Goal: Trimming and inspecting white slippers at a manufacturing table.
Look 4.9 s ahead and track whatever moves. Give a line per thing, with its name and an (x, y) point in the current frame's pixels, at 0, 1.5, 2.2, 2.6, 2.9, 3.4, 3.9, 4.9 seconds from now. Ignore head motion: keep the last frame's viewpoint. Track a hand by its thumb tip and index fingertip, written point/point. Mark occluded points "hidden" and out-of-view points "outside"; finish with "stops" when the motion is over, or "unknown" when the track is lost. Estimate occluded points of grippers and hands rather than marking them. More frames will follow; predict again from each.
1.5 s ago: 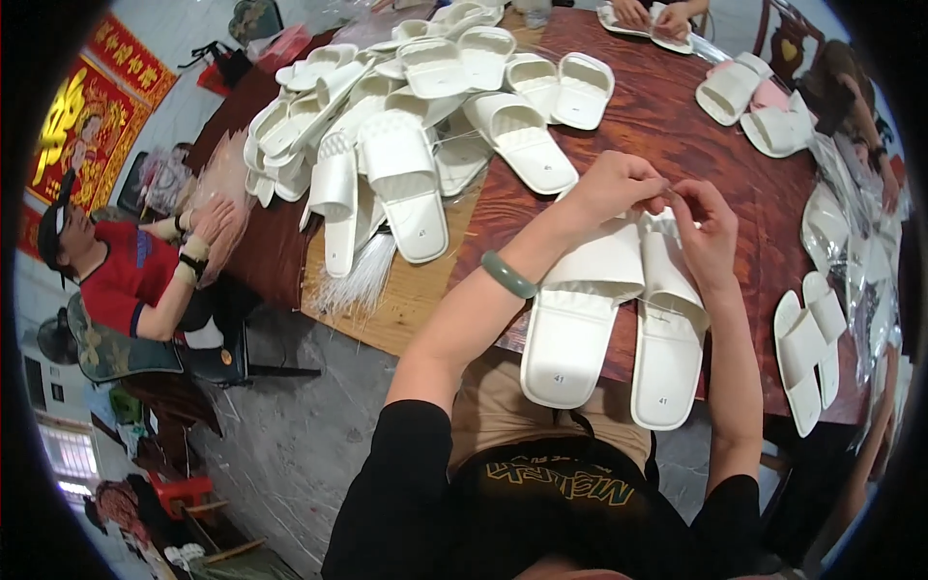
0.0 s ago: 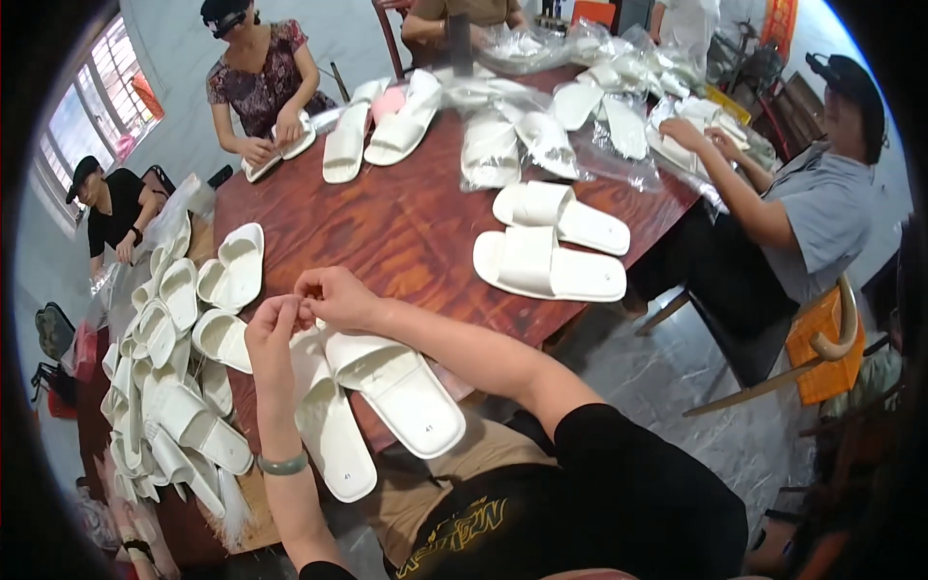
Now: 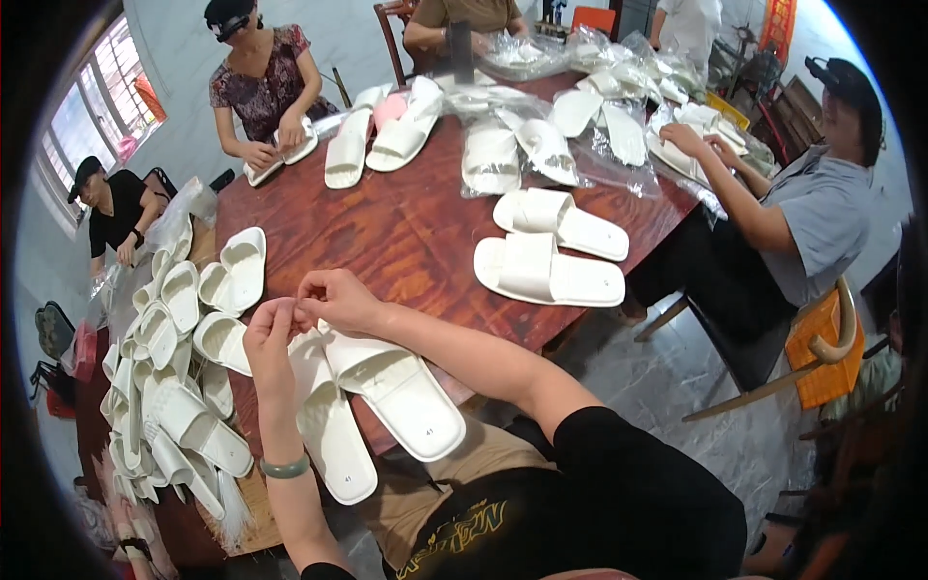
tied pair of white slippers: (362, 402) (170, 361) (136, 313) (142, 337) (142, 337) (142, 337) (142, 337) hidden
white slipper: hidden (513, 262) (513, 262) (513, 262) (513, 262) (471, 310) (336, 415) (326, 411)
white slipper: hidden (562, 189) (562, 189) (562, 189) (547, 184) (481, 212) (346, 325) (386, 349)
left hand: (281, 299)/(291, 299) (144, 370)/(143, 366) (129, 340)/(128, 347) (268, 381)/(279, 391) (404, 357)/(389, 342) (454, 302)/(416, 279) (314, 399)/(301, 379) (282, 542)/(300, 541)
right hand: (306, 299)/(305, 298) (343, 254)/(340, 255) (336, 288)/(334, 283) (334, 327)/(324, 313) (559, 196)/(566, 186) (480, 223)/(499, 221) (347, 343)/(363, 336) outside

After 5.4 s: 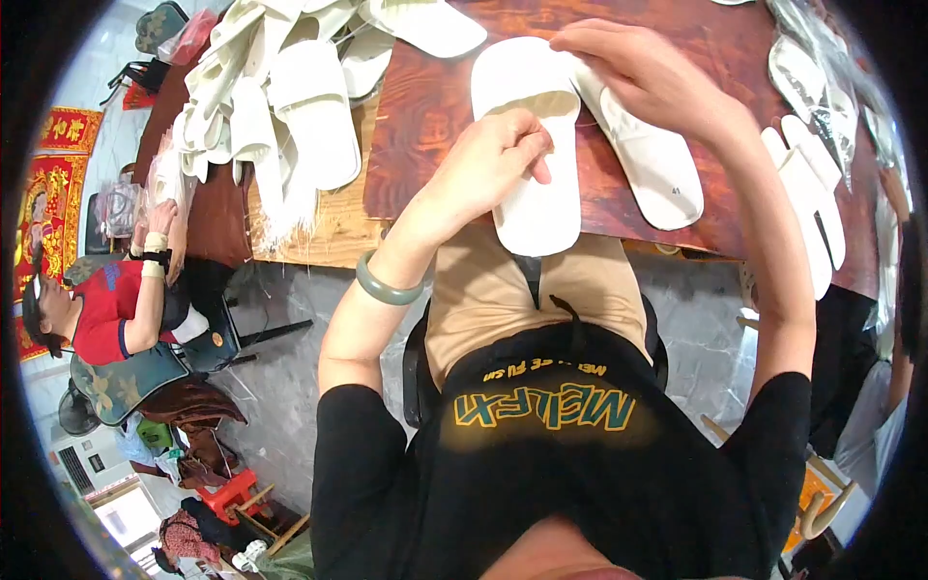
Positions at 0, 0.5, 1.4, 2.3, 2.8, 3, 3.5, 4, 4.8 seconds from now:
white slipper: (528, 142) (478, 129) (484, 117) (483, 154) stops
white slipper: (641, 145) (641, 145) (641, 145) (641, 145) (641, 145) (641, 145) (641, 145) (641, 145) (627, 108)
thin plastic tie: hidden hidden hidden (518, 34) (521, 25) (533, 12) hidden hidden hidden
left hand: (545, 138)/(543, 146) (475, 121)/(481, 126) (501, 76)/(517, 79) (491, 43)/(479, 63) (511, 17)/(521, 31) (519, 11)/(526, 23) (473, 19)/(478, 24) (461, 5)/(465, 8) (562, 39)/(570, 34)
right hand: (589, 65)/(563, 42) (536, 83)/(521, 85) (514, 69)/(513, 68) (525, 25)/(525, 26) (522, 23)/(515, 17) (543, 17)/outside (518, 200)/(505, 187) (645, 162)/(624, 133) (599, 92)/(603, 89)

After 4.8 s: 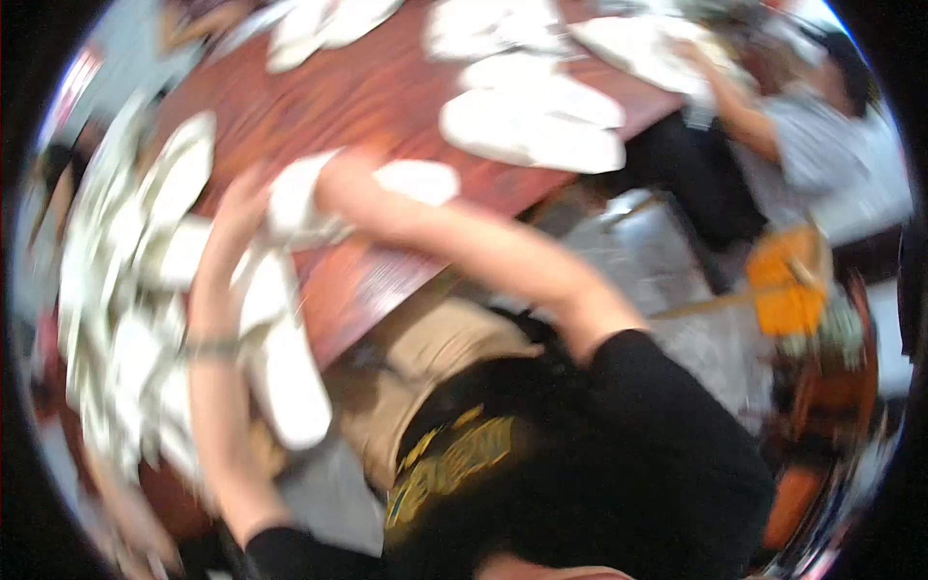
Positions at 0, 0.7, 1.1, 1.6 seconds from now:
white slipper: (355, 191) (344, 192) (348, 214) (348, 214)
left hand: (275, 183)/(280, 171) (261, 178)/(260, 188) (236, 176)/(247, 171) (226, 188)/(234, 184)
right hand: (326, 199)/(329, 193) (313, 201)/(318, 200) (257, 196)/(254, 195) (250, 177)/(247, 178)

